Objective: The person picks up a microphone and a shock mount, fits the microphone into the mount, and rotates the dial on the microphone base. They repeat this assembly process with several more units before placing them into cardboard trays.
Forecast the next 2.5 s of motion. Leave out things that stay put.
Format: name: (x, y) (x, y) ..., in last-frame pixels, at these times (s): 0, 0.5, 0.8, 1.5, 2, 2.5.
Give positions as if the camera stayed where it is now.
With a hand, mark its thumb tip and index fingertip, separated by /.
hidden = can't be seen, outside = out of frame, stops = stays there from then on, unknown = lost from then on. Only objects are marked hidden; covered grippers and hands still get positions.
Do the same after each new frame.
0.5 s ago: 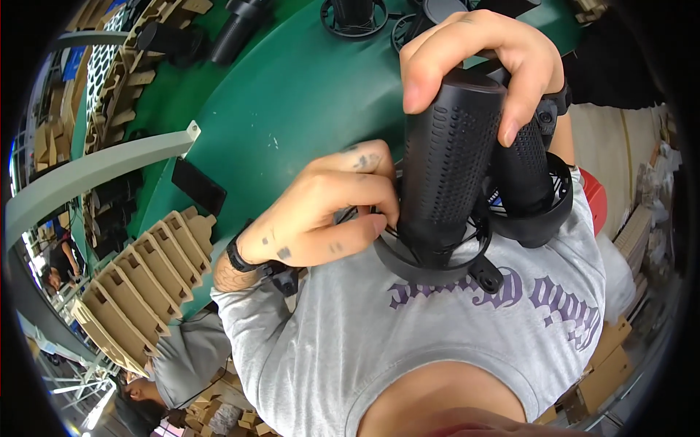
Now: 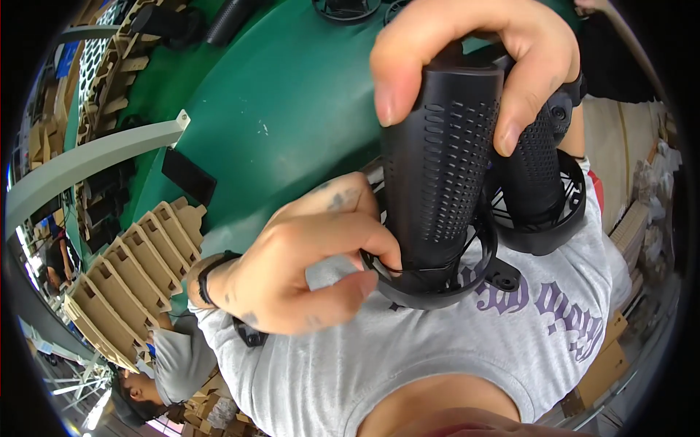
black microphone with thin-ring shock mount: (437, 180) (405, 168) (383, 157) (291, 127) (296, 116) (264, 127)
black microphone with wide-ring shock mount: (530, 175) (517, 170) (509, 173) (510, 211) (498, 199) (484, 138)
left hand: (357, 274)/(387, 264) (338, 207)/(357, 188) (355, 222)/(372, 201) (328, 193)/(332, 159) (320, 187)/(309, 144) (302, 195)/(283, 162)
right hand: (457, 148)/(362, 144) (424, 161)/(321, 148) (464, 164)/(343, 120) (436, 197)/(356, 159) (428, 193)/(346, 168) (423, 100)/(323, 45)

